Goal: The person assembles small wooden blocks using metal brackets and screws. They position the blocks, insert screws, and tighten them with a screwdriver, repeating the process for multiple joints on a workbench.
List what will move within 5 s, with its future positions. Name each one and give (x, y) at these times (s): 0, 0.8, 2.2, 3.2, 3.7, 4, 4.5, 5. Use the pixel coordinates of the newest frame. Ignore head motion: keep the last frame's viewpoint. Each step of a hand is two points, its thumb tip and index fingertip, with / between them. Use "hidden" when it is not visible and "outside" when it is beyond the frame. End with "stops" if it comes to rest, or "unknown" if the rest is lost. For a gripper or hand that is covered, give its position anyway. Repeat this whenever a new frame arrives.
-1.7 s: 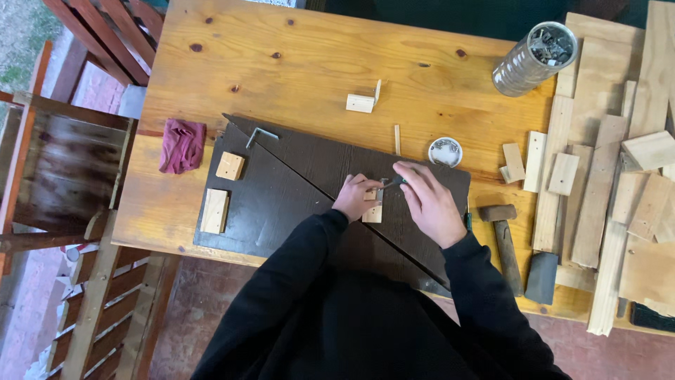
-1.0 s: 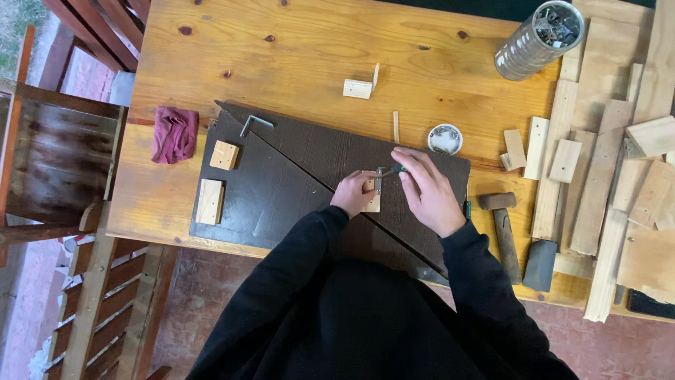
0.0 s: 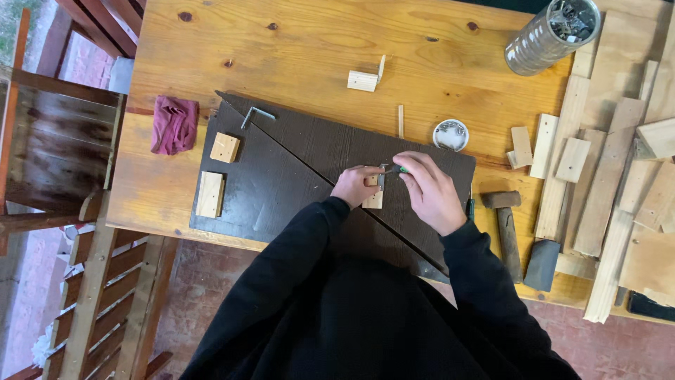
green and black screwdriver: (394, 169) (394, 173) (405, 178) (403, 177) (397, 185) (408, 176) (400, 176) (408, 180)
right hand: (405, 171)/(394, 157) (401, 170)/(400, 151) (400, 166)/(404, 145) (406, 171)/(406, 146) (402, 178)/(388, 157) (399, 173)/(408, 157) (402, 173)/(390, 155) (398, 171)/(410, 159)

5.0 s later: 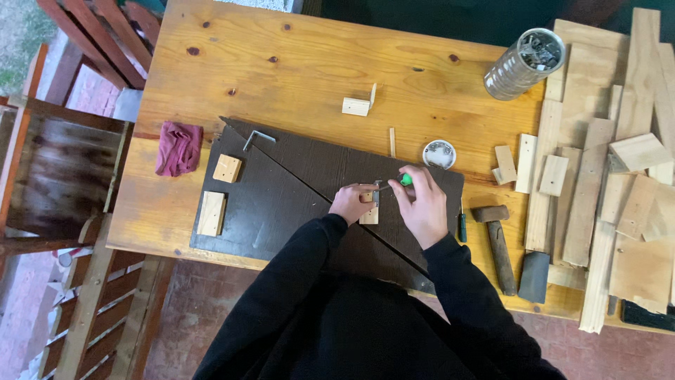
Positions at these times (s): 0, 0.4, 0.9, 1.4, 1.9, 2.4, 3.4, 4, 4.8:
green and black screwdriver: (398, 183) (454, 212) (433, 207) stops
right hand: (390, 183)/(401, 172) (447, 224)/(461, 226) (424, 219)/(429, 220) (435, 153)/(438, 153) (426, 162)/(429, 159) (384, 202)/(384, 198) (380, 202)/(380, 206) stops

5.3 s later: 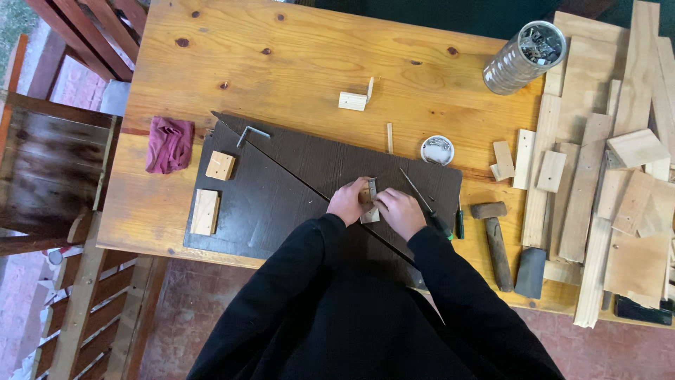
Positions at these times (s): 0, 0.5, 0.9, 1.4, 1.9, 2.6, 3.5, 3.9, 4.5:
green and black screwdriver: (429, 209) (429, 209) (429, 209) (429, 209) (419, 191) (431, 194) (394, 192) (395, 189) (401, 191)
left hand: (373, 205)/(371, 182) (374, 205)/(371, 181) (372, 204)/(370, 180) (374, 205)/(375, 180) (369, 205)/(371, 194) (376, 202)/(377, 196) stops
right hand: (377, 201)/(377, 202) (379, 203)/(380, 203) (378, 201)/(380, 203) (379, 202)/(381, 204) (413, 199)/(418, 188) (438, 198)/(449, 175) (403, 197)/(382, 183) (396, 191)/(391, 174) (408, 194)/(403, 177)

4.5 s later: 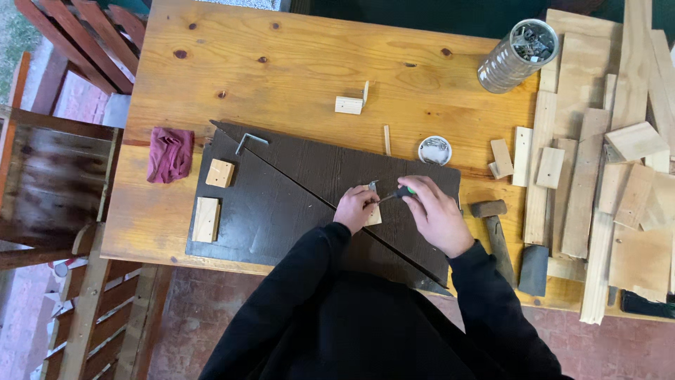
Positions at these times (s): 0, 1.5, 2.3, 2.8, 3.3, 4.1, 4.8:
left hand: (375, 206)/(378, 201) (378, 205)/(380, 200) (378, 206)/(380, 197) (373, 204)/(379, 197) (376, 204)/(380, 197) (372, 216)/(376, 199) (372, 225)/(376, 197)
right hand: (406, 197)/(400, 181) (405, 188)/(399, 164) (400, 198)/(396, 177) (405, 197)/(393, 180) (405, 194)/(400, 179) (404, 194)/(396, 172) (412, 193)/(402, 175)

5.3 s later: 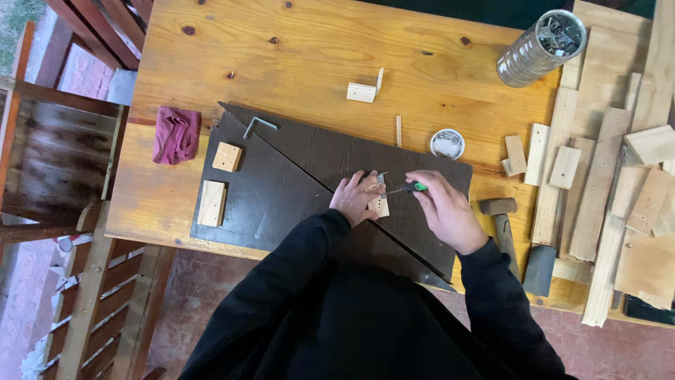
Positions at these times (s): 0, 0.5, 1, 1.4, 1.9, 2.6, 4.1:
right hand: (418, 192)/(408, 176) (409, 190)/(416, 174) (417, 186)/(406, 161) (411, 186)/(409, 171) (407, 186)/(411, 165) (407, 188)/(409, 171) (412, 185)/(421, 171)

